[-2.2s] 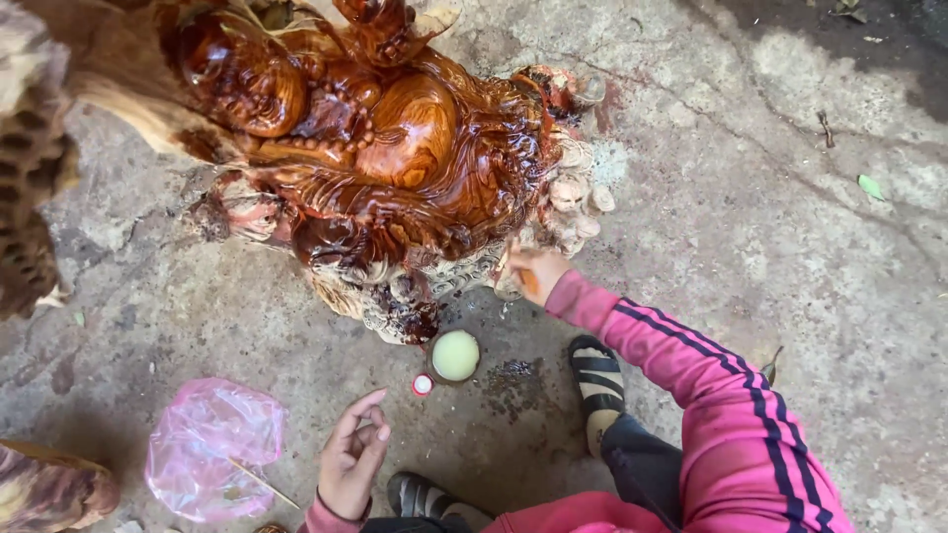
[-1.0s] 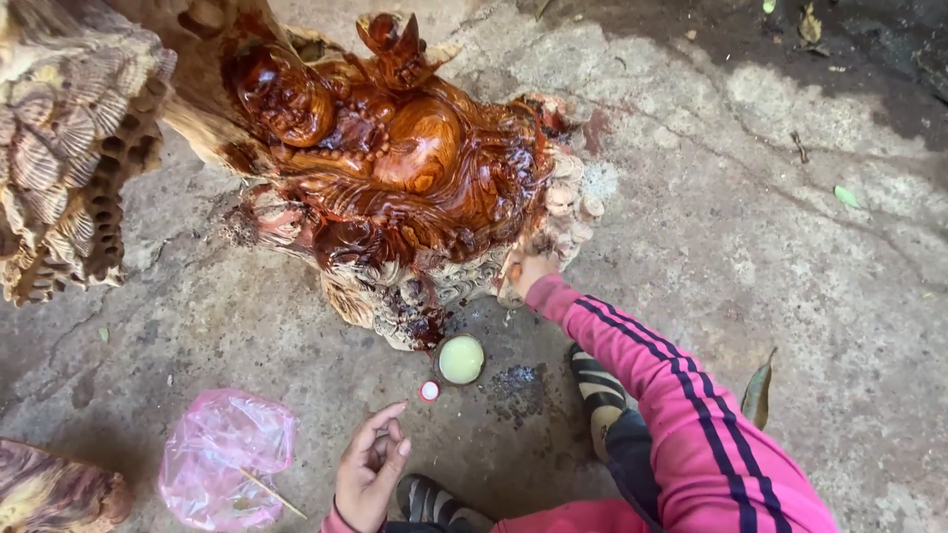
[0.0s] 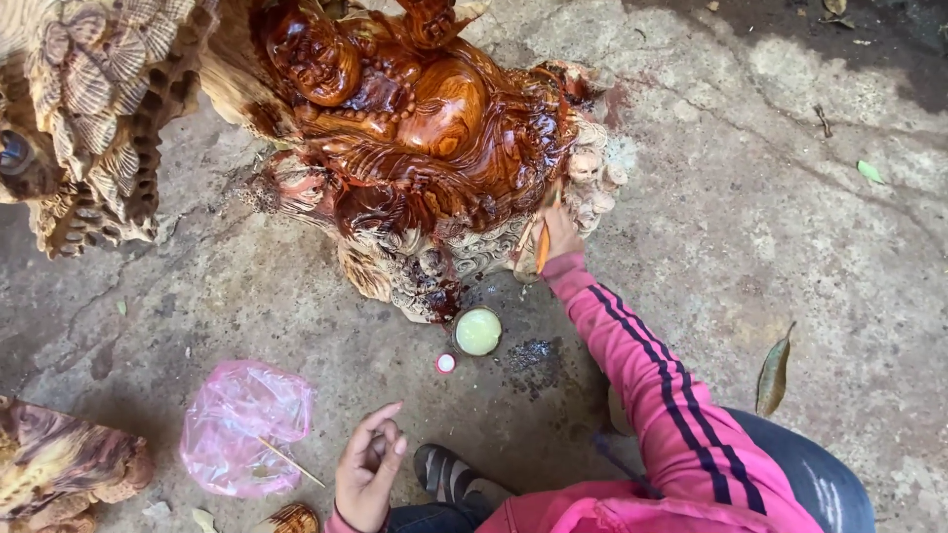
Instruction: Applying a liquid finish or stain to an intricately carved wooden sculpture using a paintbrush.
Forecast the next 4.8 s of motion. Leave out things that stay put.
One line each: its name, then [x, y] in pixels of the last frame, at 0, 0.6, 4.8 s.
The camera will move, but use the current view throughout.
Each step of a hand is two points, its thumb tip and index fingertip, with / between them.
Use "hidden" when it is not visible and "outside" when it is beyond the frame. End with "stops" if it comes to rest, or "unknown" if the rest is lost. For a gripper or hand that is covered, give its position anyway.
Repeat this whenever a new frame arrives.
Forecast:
paintbrush with orange handle: [547, 234] [500, 281] [473, 284]
left hand: [403, 441]/[398, 407] [407, 436]/[398, 401] outside
right hand: [536, 225]/[536, 227] [483, 272]/[479, 260] [473, 293]/[475, 292]

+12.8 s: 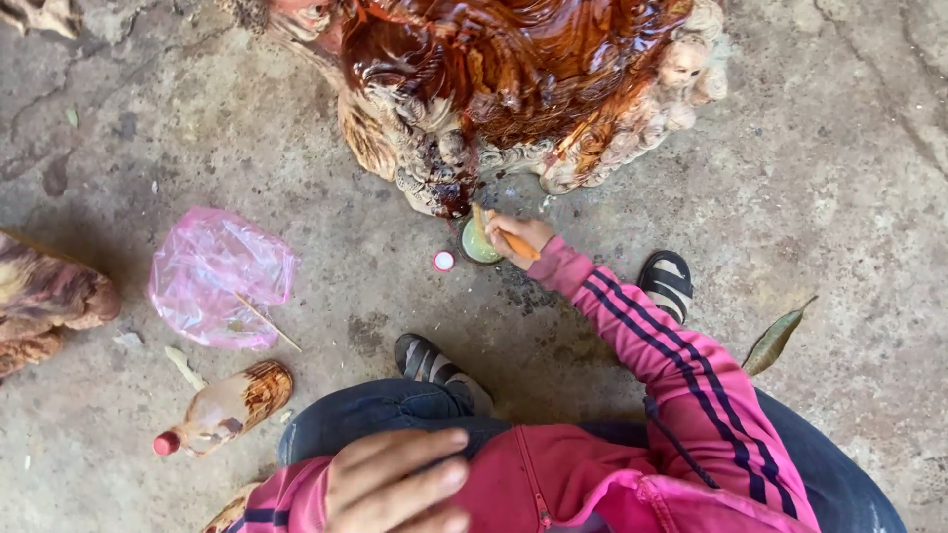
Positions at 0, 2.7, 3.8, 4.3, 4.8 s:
paintbrush with orange handle: [504, 235] [539, 186] [556, 174] [549, 201] [537, 198]
left hand: [456, 516]/[461, 492] [507, 420]/[527, 402] [512, 409]/[535, 387] stops
right hand: [490, 230]/[482, 221] [536, 192]/[543, 164] [548, 186]/[542, 177] [541, 193]/[550, 197] [523, 206]/[537, 196]

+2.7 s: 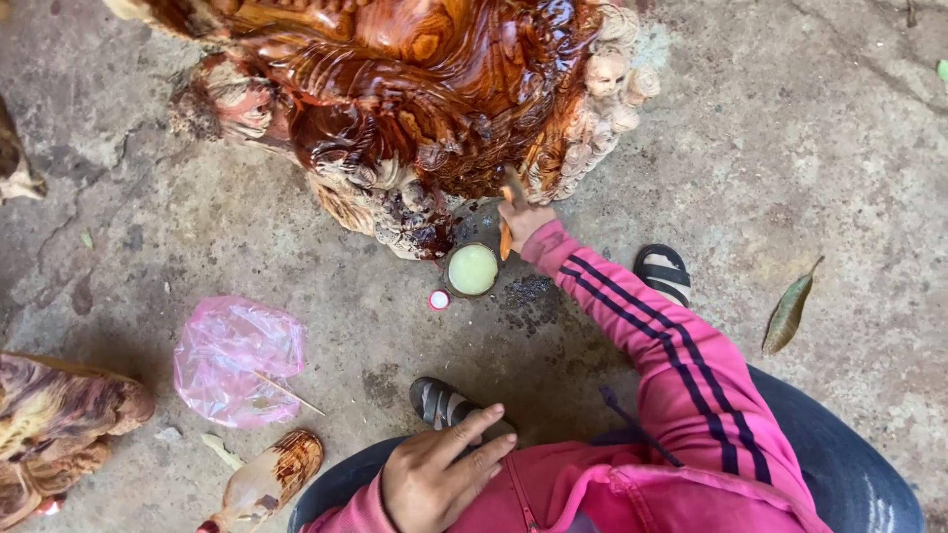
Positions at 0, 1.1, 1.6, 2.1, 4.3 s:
paintbrush with orange handle: [510, 210] [523, 196] [523, 223] [513, 220] [545, 235]
left hand: [497, 462]/[511, 442] [502, 449]/[519, 423] [502, 450]/[517, 427] [501, 449]/[517, 423] [504, 460]/[524, 434]
right hand: [507, 217]/[508, 189] [517, 209]/[511, 202] [514, 216]/[523, 218] [501, 231]/[513, 218] [555, 246]/[538, 234]

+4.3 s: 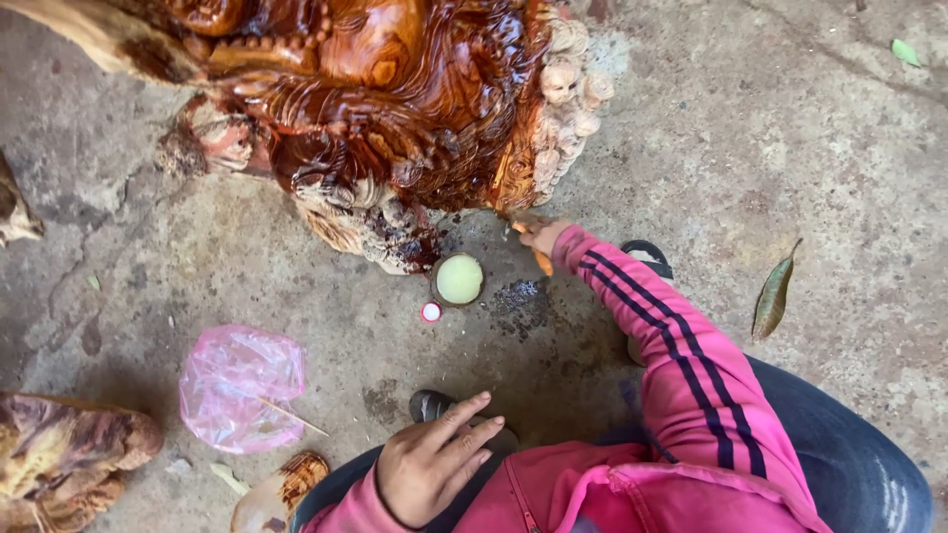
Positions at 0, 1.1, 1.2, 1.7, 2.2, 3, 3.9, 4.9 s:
paintbrush with orange handle: [529, 240] [466, 283] [461, 284] [450, 280] [423, 208] [369, 229] [318, 242] [351, 252]
left hand: [483, 449]/[500, 422] [509, 469]/[522, 449] [507, 468]/[522, 452] [484, 474]/[503, 458] [481, 470]/[490, 448] [495, 475]/[504, 454] [542, 464]/[542, 432] outside
right hand: [538, 250]/[522, 240] [462, 293]/[452, 280] [458, 292]/[447, 284] [446, 287]/[435, 282] [422, 222]/[415, 214] [357, 237]/[366, 240] [298, 261]/[311, 254] [334, 274]/[352, 278]

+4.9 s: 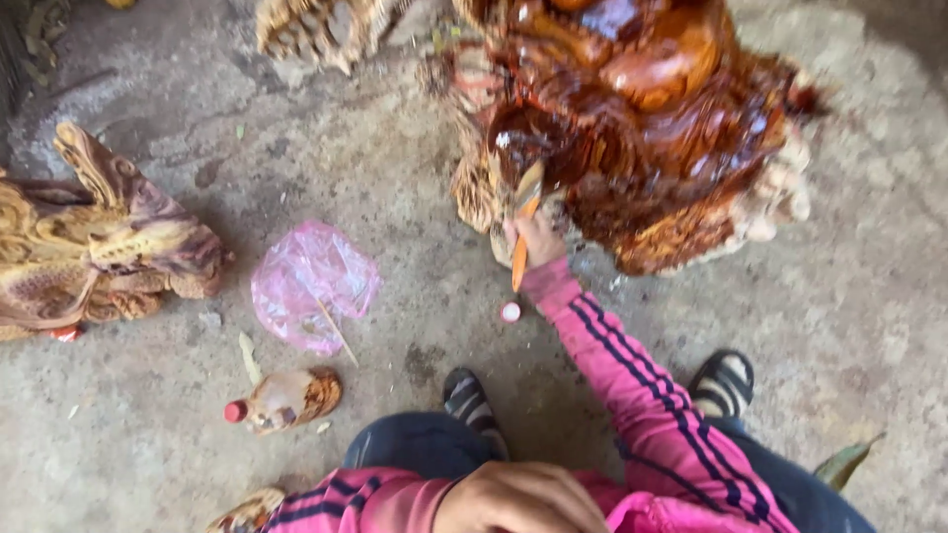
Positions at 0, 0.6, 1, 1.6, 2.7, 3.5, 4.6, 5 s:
paintbrush with orange handle: [524, 222] [520, 234] [527, 245] [541, 227] [528, 234] [585, 245] [594, 219] [585, 235]
small round bowl of pale finish: [559, 296] [559, 296] [559, 296] [559, 296] [559, 296] [559, 296] [548, 324] [549, 323]
left hand: outside [539, 526]/outside [543, 455]/[575, 474] [530, 440]/[556, 442] [526, 422]/[548, 425] [519, 326]/[513, 329] [527, 331]/[524, 327] [533, 329]/[518, 326]
right hand: [500, 232]/[511, 243] [499, 240]/[507, 239] [515, 240]/[516, 251] [534, 217]/[532, 221] [520, 226]/[517, 243] [569, 236]/[569, 248] [569, 236]/[570, 245] [566, 243]/[572, 250]

